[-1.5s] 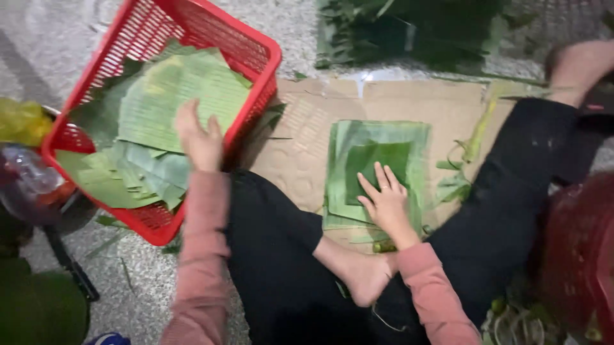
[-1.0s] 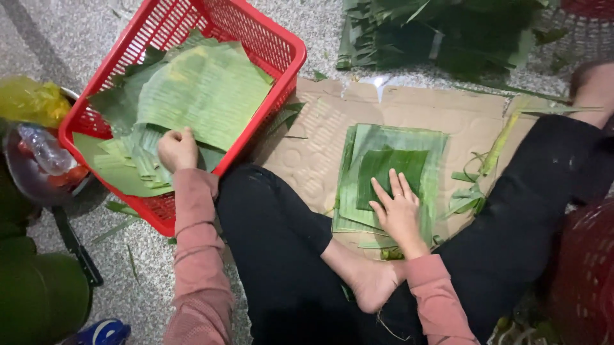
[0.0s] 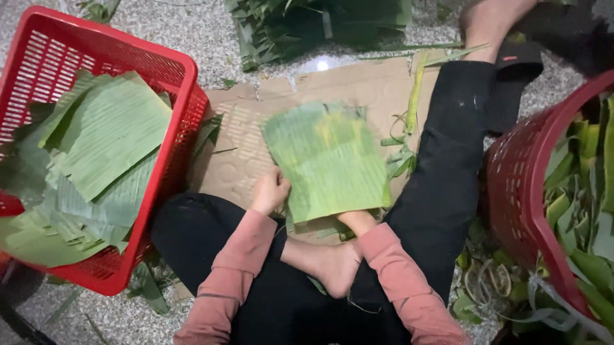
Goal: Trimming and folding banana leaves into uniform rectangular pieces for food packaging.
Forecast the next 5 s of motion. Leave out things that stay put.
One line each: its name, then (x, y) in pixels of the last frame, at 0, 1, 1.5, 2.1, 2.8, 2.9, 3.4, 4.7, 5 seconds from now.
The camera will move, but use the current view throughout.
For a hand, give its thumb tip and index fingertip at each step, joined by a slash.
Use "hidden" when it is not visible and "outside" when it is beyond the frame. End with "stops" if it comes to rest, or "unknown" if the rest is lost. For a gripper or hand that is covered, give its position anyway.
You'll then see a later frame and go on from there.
pale banana leaf with yellow patch: (328, 161) (315, 130) stops
long rectangular banana leaf: hidden outside outside (372, 228) (377, 256) (364, 271) (372, 271) (320, 181) (320, 171)
left hand: (287, 181)/(281, 184) (336, 198)/(341, 170) (342, 193)/(350, 178) (348, 224)/(344, 221) (336, 206)/(346, 210) (333, 211)/(345, 220) (355, 228)/(366, 217) (327, 184)/(325, 162) (331, 182)/(328, 155)
right hand: (321, 190)/(316, 173) (472, 172)/(483, 162) outside (448, 259)/(409, 234) (423, 238)/(417, 228) (429, 248)/(420, 255) (375, 236)/(375, 244) (317, 160)/(323, 149) (373, 151)/(373, 137)

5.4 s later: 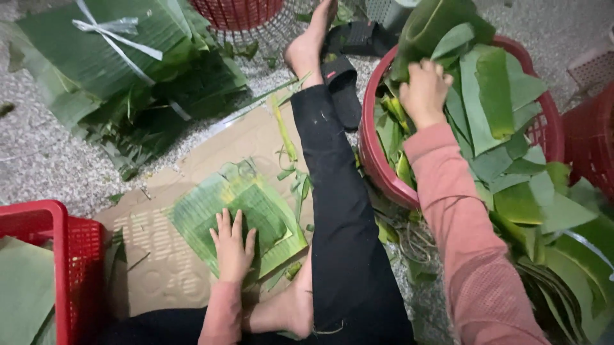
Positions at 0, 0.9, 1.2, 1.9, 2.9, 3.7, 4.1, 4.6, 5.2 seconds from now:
bright green banana leaf piece with yellow edge: (422, 81) (344, 259) (298, 284) (217, 247) (243, 234) (335, 295) (368, 285) stops
left hand: (254, 233)/(239, 213) (295, 255)/(301, 274) (285, 246)/(292, 257) (175, 286)/(174, 283) (225, 266)/(225, 267) (307, 288)/(311, 275) (316, 280)/(312, 257) (311, 275)/(309, 257) (310, 274)/(307, 257)
right hand: (407, 83)/(411, 71) (348, 228)/(304, 227) (288, 286)/(289, 241) (256, 204)/(257, 193) (257, 206)/(243, 217) (366, 224)/(357, 216) (427, 146)/(436, 136) (411, 122)/(431, 125) (426, 113)/(435, 118)

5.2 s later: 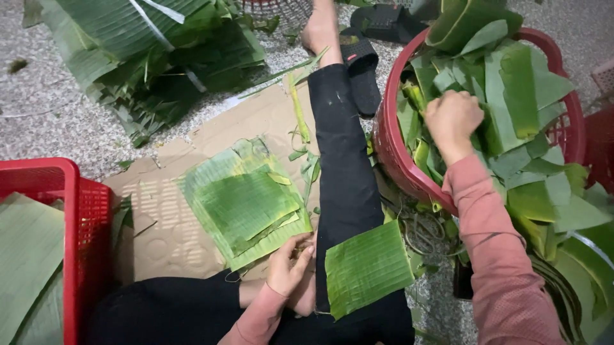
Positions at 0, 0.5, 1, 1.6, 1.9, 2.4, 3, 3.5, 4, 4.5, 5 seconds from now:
bright green banana leaf piece with yellow edge: (368, 269) (368, 269) (368, 269) (368, 269) (368, 269) (368, 269) (332, 239) (324, 224) (331, 230) (337, 233) (350, 260)
dark green tapered banana leaf piece: (470, 115) (306, 211) (282, 251) (242, 205) stops
yellow-handled scissors: hidden hidden hidden hidden hidden hidden hidden (413, 253) (402, 246) (397, 246) (394, 244)
left hand: (310, 252)/(308, 236) (273, 273)/(269, 223) (261, 264)/(258, 229) (261, 209)/(250, 187) (269, 208)/(261, 187) (298, 214)/(283, 195) (313, 243)/(309, 225) (303, 234)/(297, 217) (308, 236)/(304, 220) (313, 240)/(313, 228) (326, 257)/(332, 251)
right hand: (438, 101)/(447, 107) (375, 194)/(364, 195) (304, 197)/(302, 206) (278, 167)/(281, 160) (287, 153)/(286, 139) (375, 220)/(370, 209) (415, 239)/(422, 224) (417, 272)/(411, 261) (404, 272)/(399, 261) (397, 265)/(401, 262) (400, 262)/(393, 258)

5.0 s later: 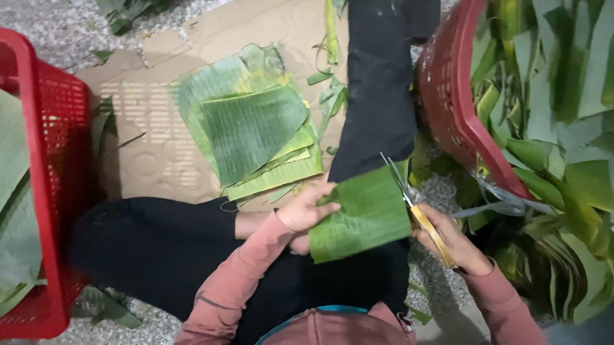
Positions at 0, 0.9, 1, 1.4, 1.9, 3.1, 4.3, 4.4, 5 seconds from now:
bright green banana leaf piece with yellow edge: (361, 215) (232, 122) (232, 125) (235, 134) (246, 139) hidden hidden hidden hidden
yellow-handled scissors: (417, 211) (415, 186) (415, 188) (413, 185) (412, 193) (412, 193) hidden hidden hidden
pale square banana leaf: (11, 149) (11, 149) (11, 149) (11, 149) outside (258, 138) (215, 102) stops
pale banana leaf with curved edge: hidden hidden hidden hidden hidden hidden (463, 138) (426, 166) (411, 200)
left hand: (337, 208)/(345, 204) (267, 113)/(270, 114) (271, 113)/(272, 112) (267, 115)/(266, 113) (24, 146)/(4, 115) (217, 161)/(226, 157) (296, 196)/(316, 185) (295, 193)/(323, 186) (324, 215)/(329, 222)
right hand: (416, 228)/(408, 222) (415, 182)/(416, 182) (416, 182)/(416, 182) (410, 179)/(413, 180) (419, 184)/(433, 170) (292, 123)/(297, 113) (447, 229)/(453, 222) (422, 236)/(429, 229) (595, 83)/(604, 80)

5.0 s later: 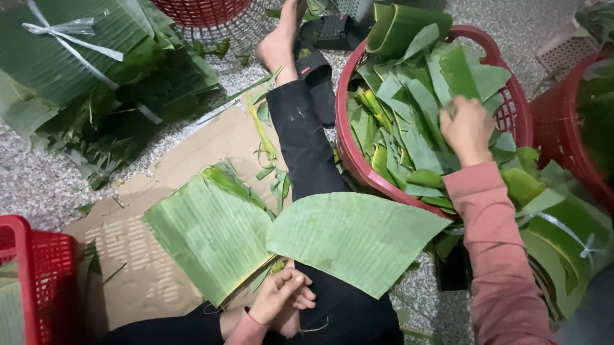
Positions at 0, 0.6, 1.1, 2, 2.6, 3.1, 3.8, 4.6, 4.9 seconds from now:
large triangular banana leaf piece: (451, 96) (455, 90) (228, 239) (222, 218) (216, 207) stops
small triangular banana leaf piece: hidden hidden (376, 102) (376, 102) (376, 102) (346, 130) (208, 230) (199, 235) (199, 235)
glossy green oblong banana leaf piece: hidden hidden hidden hidden hidden hidden hidden (432, 80) (369, 159)
left hand: (299, 278)/(307, 283) (292, 272)/(298, 273) (197, 273)/(191, 264) (149, 285)/(142, 284) (151, 270)/(128, 267) (183, 251)/(190, 241) (221, 244)/(221, 235) (224, 247)/(220, 234) (247, 268)/(223, 223)
right hand: (446, 112)/(452, 108) (424, 89)/(429, 86) (240, 185)/(245, 187) (216, 250)/(201, 231) (421, 119)/(439, 97) (344, 143)/(333, 133) (231, 239)/(220, 235) (455, 64)/(456, 73) (402, 130)/(389, 121)

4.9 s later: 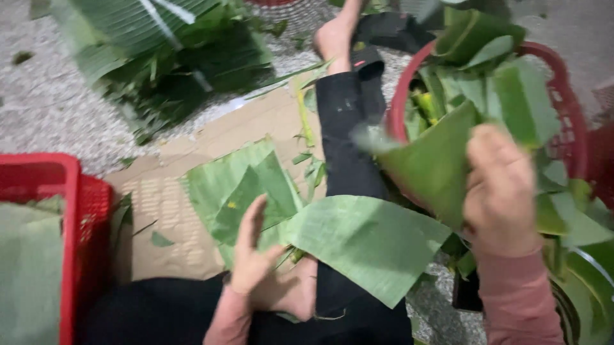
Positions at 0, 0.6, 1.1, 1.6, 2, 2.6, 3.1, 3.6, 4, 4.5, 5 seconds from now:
glossy green oblong banana leaf piece: (434, 165) (315, 218) (286, 222) (216, 202) (264, 226) (285, 282) (276, 239) (255, 224) (247, 206) stops
left hand: (282, 249)/(264, 201) (285, 235)/(287, 234) (272, 250)/(260, 222) (216, 243)/(198, 224) (248, 254)/(243, 242) (269, 272)/(267, 266) (242, 234)/(229, 225) (229, 211)/(222, 205) (268, 221)/(256, 199) (269, 222)/(253, 199) (268, 216)/(256, 193)
right hand: (477, 142)/(465, 131) (333, 222)/(360, 174) (304, 239)/(302, 208) (247, 221)/(236, 184) (296, 239)/(290, 223) (319, 266)/(317, 257) (298, 224)/(302, 218) (269, 200)/(281, 169) (248, 167)/(247, 140) (196, 100)/(167, 69) (271, 179)/(258, 169)

